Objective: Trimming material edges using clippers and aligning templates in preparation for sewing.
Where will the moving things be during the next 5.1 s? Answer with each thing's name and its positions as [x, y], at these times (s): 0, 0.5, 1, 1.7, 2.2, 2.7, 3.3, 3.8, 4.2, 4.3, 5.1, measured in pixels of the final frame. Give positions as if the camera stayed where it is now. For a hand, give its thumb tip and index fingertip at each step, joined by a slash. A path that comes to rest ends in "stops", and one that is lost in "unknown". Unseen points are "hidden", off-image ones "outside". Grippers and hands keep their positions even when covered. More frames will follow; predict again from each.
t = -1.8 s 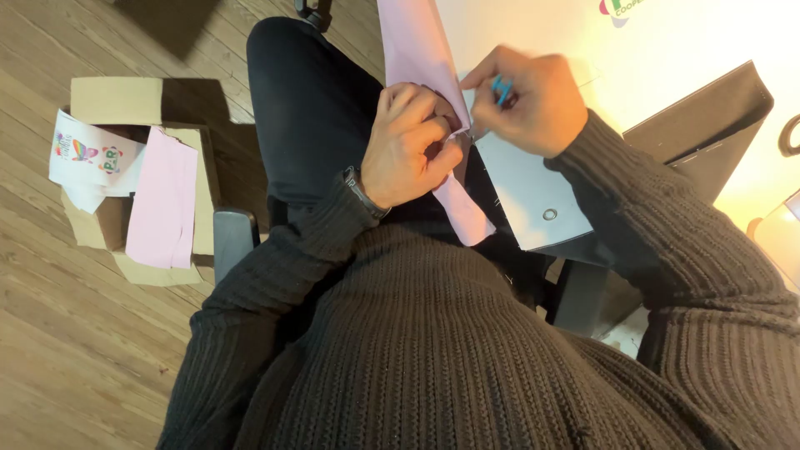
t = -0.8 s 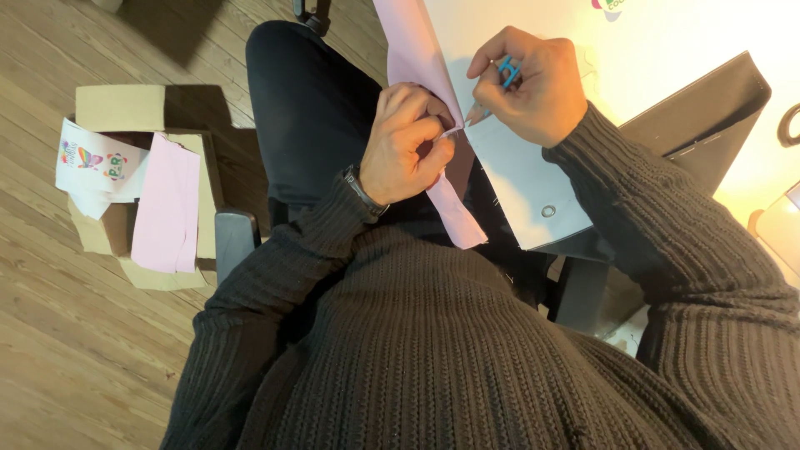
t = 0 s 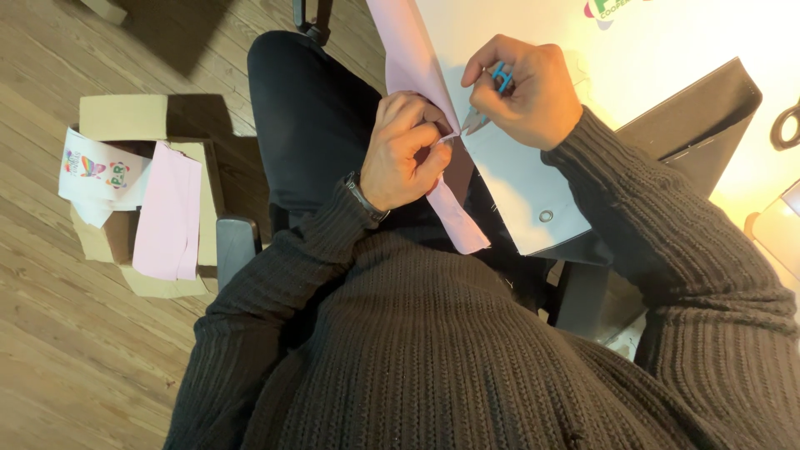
blue thread clippers: [491, 93] [489, 93] [485, 98] [489, 84] [486, 113] [489, 117] [493, 114] [492, 114] [498, 109] [493, 111] [488, 115]
pink fabric piece: [422, 85] [419, 86] [411, 84] [402, 86] [380, 92] [379, 94] [382, 93] stops
left hand: [443, 146]/[430, 151] [442, 149]/[432, 150] [438, 147]/[426, 151] [428, 153]/[427, 146] [422, 154]/[415, 145] [422, 149]/[418, 144] [412, 148]/[420, 138] [412, 148]/[419, 143] [410, 147]/[420, 139] [411, 148]/[417, 147] [412, 146]/[412, 152]
right hand: [479, 78]/[476, 78] [475, 79]/[475, 79] [470, 83]/[467, 88] [478, 75]/[473, 76] [455, 119]/[480, 121] [460, 122]/[483, 121] [465, 116]/[488, 119] [463, 118]/[486, 119] [467, 116]/[495, 118] [463, 115]/[489, 116] [459, 120]/[482, 119]

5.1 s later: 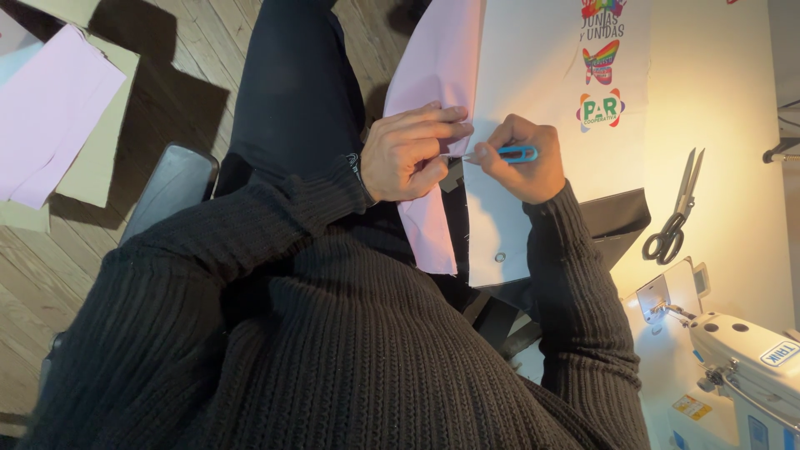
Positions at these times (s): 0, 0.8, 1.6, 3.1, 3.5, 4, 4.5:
blue thread clippers: [505, 155] [504, 155] [503, 154] [512, 155] [515, 149] [511, 151] [535, 125]
pink fabric piece: [435, 91] [436, 96] [438, 96] [449, 101] [451, 102] [448, 101] [449, 93]
left hand: [437, 154]/[433, 159] [433, 156]/[432, 160] [432, 157]/[425, 163] [434, 151]/[426, 169] [441, 154]/[422, 169] [432, 155]/[415, 169] [497, 173]/[475, 152]
right hand: [481, 149]/[497, 155] [482, 149]/[497, 157] [475, 147]/[493, 158] [485, 142]/[500, 151] [493, 136]/[506, 153] [490, 140]/[502, 156] [522, 105]/[526, 123]

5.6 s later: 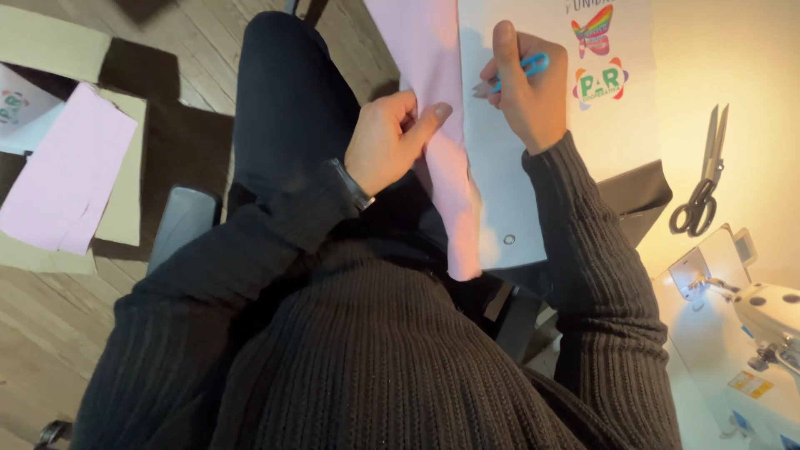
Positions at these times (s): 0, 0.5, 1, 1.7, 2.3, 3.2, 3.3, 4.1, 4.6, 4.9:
blue thread clippers: [515, 74] [508, 102] [506, 100] [506, 99] [507, 101] [508, 103] [505, 99] [507, 101] [505, 103] [518, 96]
pink fabric piece: [436, 95] [440, 101] [438, 107] [436, 109] [434, 109] [435, 110] stops
left hand: [447, 109]/[426, 130] [441, 105]/[451, 109] [438, 100]/[453, 102] [438, 101]/[446, 115] [435, 97]/[445, 114] [436, 99]/[446, 115] [434, 97]/[449, 110] [440, 102]/[442, 116] [445, 105]/[435, 125] [443, 102]/[428, 123]
right hand: [505, 30]/[491, 79] [473, 75]/[490, 106] [469, 75]/[488, 102] [464, 86]/[490, 105] [467, 74]/[491, 111] [476, 79]/[493, 106] [475, 81]/[494, 100] [476, 86]/[494, 101] [469, 84]/[493, 105] [484, 75]/[501, 98]

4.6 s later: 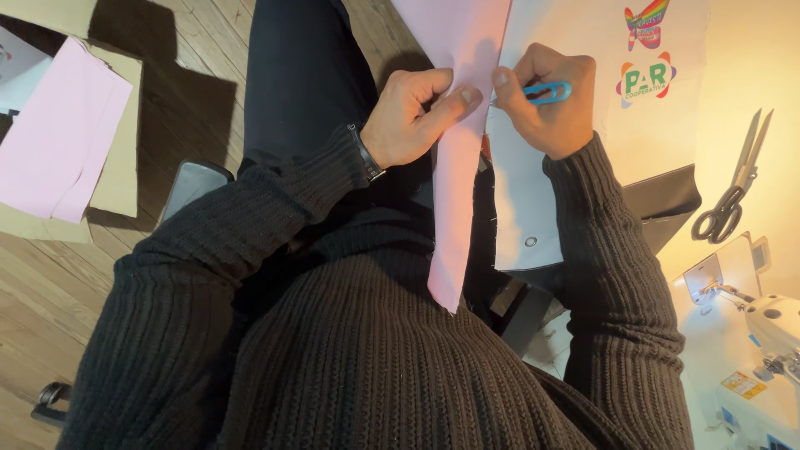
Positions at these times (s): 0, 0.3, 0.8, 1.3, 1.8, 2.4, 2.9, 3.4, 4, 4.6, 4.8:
blue thread clippers: [534, 94] [550, 86] [540, 90] [540, 87] [537, 84] [523, 63] [493, 29] [500, 35] [499, 40] [514, 30] [508, 43]
pink fabric piece: [462, 108] [460, 107] [462, 108] [460, 110] [458, 109] [436, 96] [429, 88] [432, 92] [432, 88] [427, 83] [436, 89]
left hand: [471, 96]/[457, 116] [469, 93]/[449, 114] [471, 96]/[439, 114] [465, 95]/[444, 115] [462, 97]/[427, 115] [446, 108]/[426, 126] [441, 104]/[421, 120] [445, 102]/[422, 117] [446, 104]/[426, 123] [432, 108]/[396, 124] [458, 86]/[411, 103]
right hand: [497, 72]/[521, 95] [514, 62]/[529, 87] [500, 67]/[523, 89] [504, 67]/[522, 86] [491, 79]/[512, 89] [511, 32]/[514, 63] outside/[483, 44] [474, 5]/[484, 51] [474, 5]/[486, 53] outside/[496, 29] outside/[490, 45]

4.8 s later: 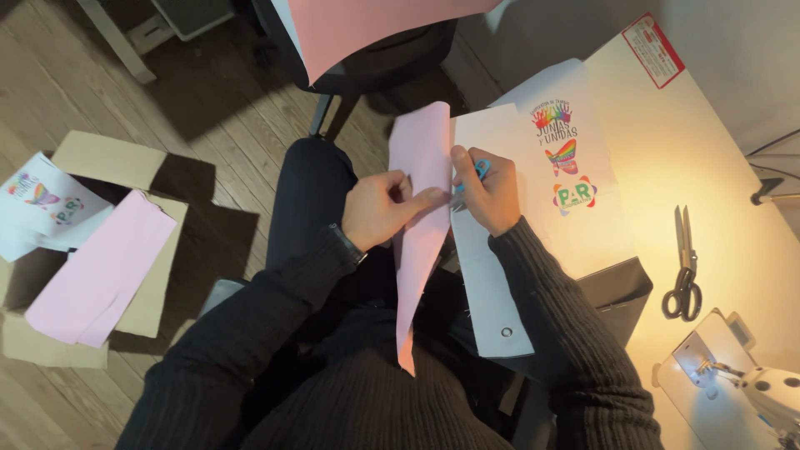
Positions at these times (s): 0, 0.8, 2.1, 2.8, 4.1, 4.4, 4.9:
blue thread clippers: [471, 180] [493, 155] [487, 162] [488, 164] [489, 159] [480, 163] [490, 159]
pink fabric piece: [422, 200] [442, 180] [449, 171] [446, 174] [446, 153] stops
left hand: [437, 198]/[404, 209] [458, 165]/[440, 129] [448, 146]/[438, 142] [443, 142]/[437, 137] [436, 131]/[431, 133] stops
right hand: [460, 149]/[460, 182] [500, 123]/[492, 150] [504, 133]/[488, 147] [466, 150]/[484, 163] [477, 137]/[487, 156] [463, 145]/[476, 161] [479, 141]/[482, 154]

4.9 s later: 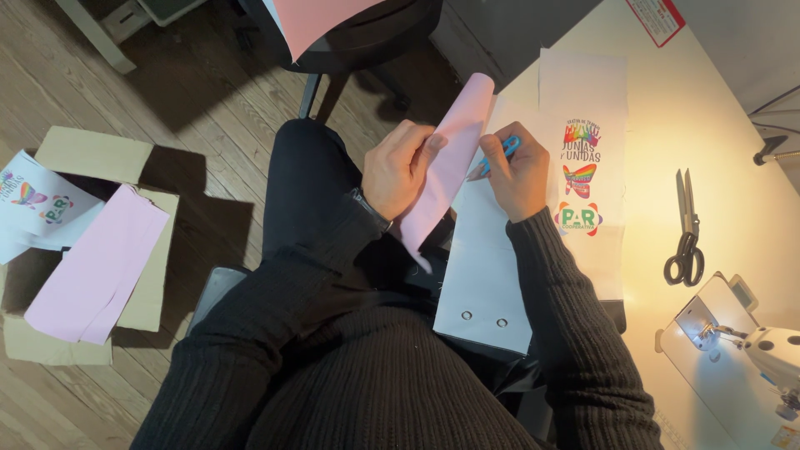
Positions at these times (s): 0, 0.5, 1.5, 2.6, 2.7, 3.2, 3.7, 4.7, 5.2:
blue thread clippers: [496, 156] [495, 159] [484, 143] [490, 155] [491, 153] [488, 156] [494, 151] [498, 152] [492, 156]
right hand: [483, 138]/[487, 151] [480, 142]/[486, 152] [477, 118]/[478, 145] [488, 130]/[486, 148] [487, 131]/[486, 147] [472, 139]/[479, 152] [486, 129]/[487, 148] [497, 133]/[494, 148] [480, 137]/[485, 151]

